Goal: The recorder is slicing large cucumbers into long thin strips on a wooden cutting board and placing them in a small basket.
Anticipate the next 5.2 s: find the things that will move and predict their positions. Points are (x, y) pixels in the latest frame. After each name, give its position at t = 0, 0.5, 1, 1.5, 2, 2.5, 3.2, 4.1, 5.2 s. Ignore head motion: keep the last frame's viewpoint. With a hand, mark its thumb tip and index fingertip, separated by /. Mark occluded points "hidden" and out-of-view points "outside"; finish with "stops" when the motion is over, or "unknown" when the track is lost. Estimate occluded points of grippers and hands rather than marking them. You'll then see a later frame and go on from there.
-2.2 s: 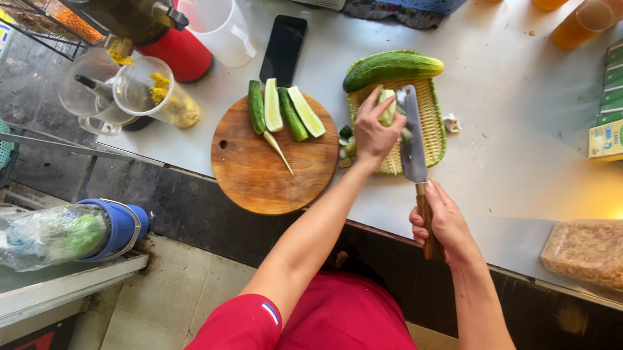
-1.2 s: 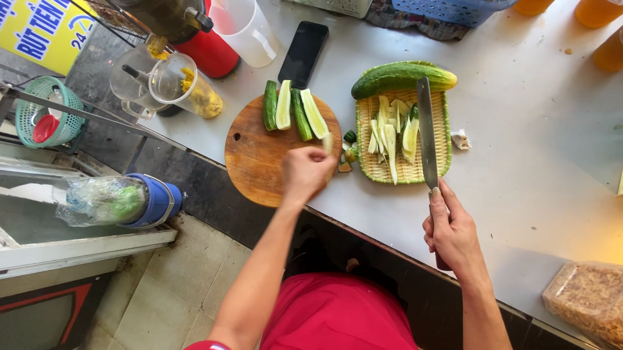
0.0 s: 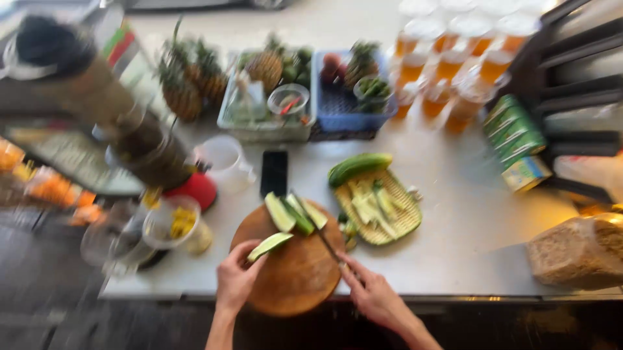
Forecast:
kitchen knife with wooden handle: (324, 238) (326, 227) (316, 242) (314, 245) stops
cucumber quarter: (269, 246) (294, 236) (304, 239) stops
left hand: (264, 255)/(259, 242) (291, 234)/(275, 227) (306, 244)/(302, 229) (306, 245)/(303, 230) (305, 247)/(301, 232) stops
right hand: (344, 272)/(338, 253) (342, 256)/(336, 240) (336, 271)/(333, 255) (333, 271)/(331, 257) stops

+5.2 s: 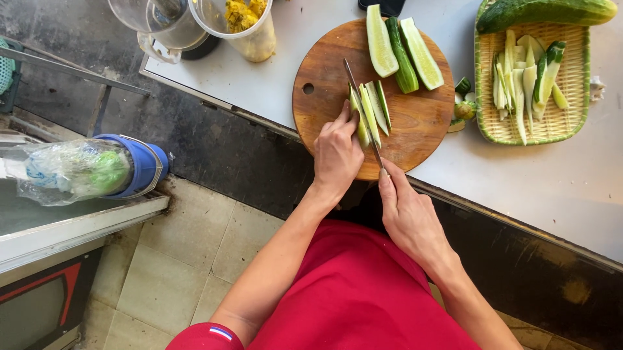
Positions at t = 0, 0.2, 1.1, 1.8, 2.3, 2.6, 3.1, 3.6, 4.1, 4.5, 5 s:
kitchen knife with wooden handle: (370, 131) (368, 132) (367, 132) (375, 132) (372, 148) (368, 132) (366, 142) (372, 131) (361, 134) stops
right hand: (385, 178)/(385, 159) (383, 179)/(384, 159) (383, 181)/(384, 161) (384, 174)/(384, 156) (385, 190)/(387, 173) (380, 173)/(379, 155) (380, 188)/(380, 167) (381, 175)/(381, 158) (377, 180)/(378, 162) (377, 171)/(378, 154) (375, 181)/(376, 160)

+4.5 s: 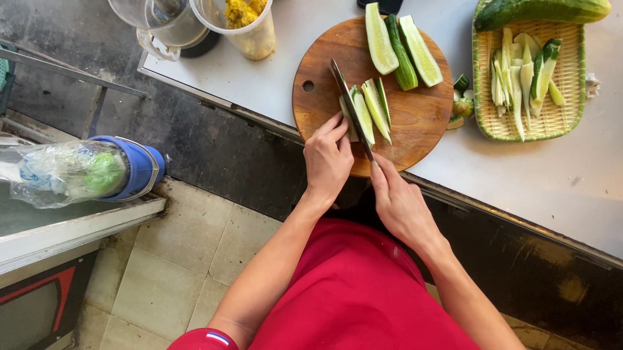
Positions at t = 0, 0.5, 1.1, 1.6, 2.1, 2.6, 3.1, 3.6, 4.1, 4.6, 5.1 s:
kitchen knife with wooden handle: (358, 129) (359, 133) (368, 132) (358, 151) (378, 139) (383, 125) (373, 124) (377, 140) (374, 124) (373, 131) (369, 122)
cucumber quarter: (380, 40) (380, 40) (380, 40) (382, 38) outside (354, 121) (362, 118) stops
pile of thin cucumber strips: (373, 112) (373, 112) (373, 112) (373, 112) (382, 108) (396, 103) stops
left hand: (344, 133)/(348, 114) (345, 129)/(347, 113) (346, 130)/(348, 114) (398, 42)/(367, 33) (358, 46)/(355, 24) (342, 113)/(338, 90) (359, 116)/(361, 94) (358, 116)/(362, 94) (360, 116)/(361, 94) (355, 119)/(361, 97) (360, 116)/(360, 96)
right hand: (376, 171)/(377, 154) (374, 180)/(375, 159) (379, 174)/(378, 155) (378, 185)/(376, 169) (392, 175)/(387, 157) (394, 165)/(394, 151) (384, 168)/(385, 150) (387, 186)/(388, 166) (386, 167)/(385, 150) (386, 176)/(387, 159) (382, 166)/(382, 146)

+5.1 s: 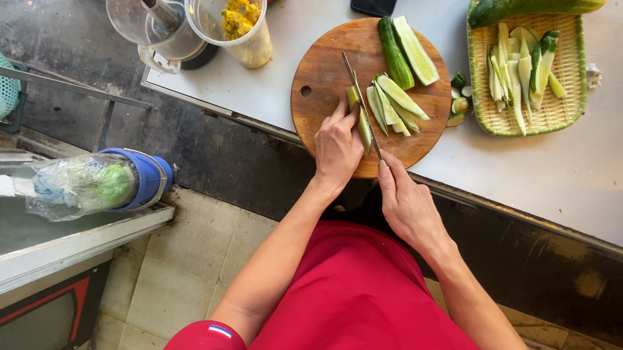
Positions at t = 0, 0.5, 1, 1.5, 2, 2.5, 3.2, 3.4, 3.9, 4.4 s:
kitchen knife with wooden handle: (369, 126) (371, 127) (371, 133) (374, 130) (375, 144) (373, 130) (364, 125) (366, 126) (362, 127) (359, 120)
left hand: (360, 121)/(359, 101) (354, 126)/(358, 103) (354, 124)/(358, 105) (352, 130)/(355, 103) (355, 128)/(357, 102) (354, 128)/(356, 106) (355, 133)/(355, 111) (349, 128)/(350, 108) stops
right hand: (383, 170)/(383, 150) (386, 165)/(385, 151) (385, 177)/(385, 157) (388, 169)/(390, 151) (389, 183)/(390, 165) (387, 173)/(386, 155) (379, 164)/(380, 148) (380, 164)/(379, 148) (376, 167)/(376, 149) (371, 157)/(374, 140)

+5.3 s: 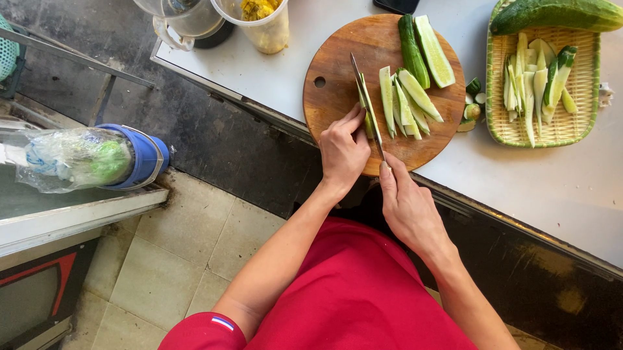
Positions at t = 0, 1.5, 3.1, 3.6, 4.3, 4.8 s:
kitchen knife with wooden handle: (374, 126) (382, 134) (408, 123) (384, 122) (374, 118) (373, 112)
cucumber quarter: (413, 52) (419, 51) (348, 117) (354, 114) (364, 107) (364, 106)
left hand: (360, 125)/(363, 105) (414, 21)/(401, 17) (334, 108)/(355, 97) (360, 107)/(352, 87) (359, 112)/(363, 87) (358, 116)/(363, 91)
right hand: (385, 170)/(387, 154) (397, 167)/(394, 151) (412, 167)/(403, 154) (389, 160)/(383, 144) (383, 157)/(384, 143) (380, 155)/(382, 140)

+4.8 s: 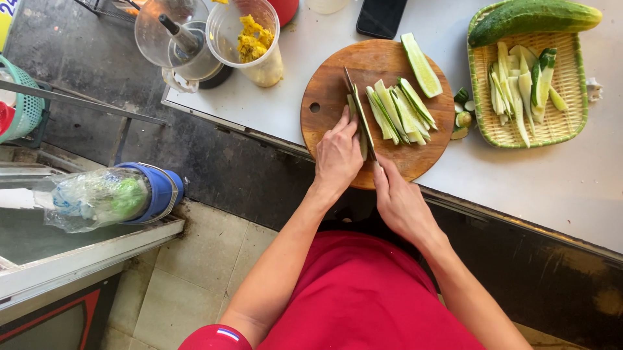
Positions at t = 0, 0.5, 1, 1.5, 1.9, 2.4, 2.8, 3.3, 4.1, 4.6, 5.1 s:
kitchen knife with wooden handle: (367, 133) (365, 137) (371, 140) (365, 141) (359, 130) (368, 149) (370, 145) (370, 157) (362, 146) (359, 138) (362, 149)
left hand: (354, 138)/(356, 113) (351, 138)/(354, 111) (351, 139)/(353, 118) (350, 139)/(352, 116) (349, 140)/(352, 119) (350, 137)/(351, 119) (351, 140)/(350, 120) (353, 139)/(354, 120) (350, 143)/(352, 123) (349, 145)/(352, 128) (352, 144)/(352, 123)
right hand: (379, 174)/(379, 158) (380, 177)/(379, 160) (381, 177)/(382, 162) (379, 181)/(379, 165) (375, 170)/(373, 155) (382, 188)/(383, 172) (383, 187)/(385, 169) (381, 191)/(382, 174) (378, 186)/(380, 170) (375, 179)/(375, 163) (377, 189)/(379, 173)

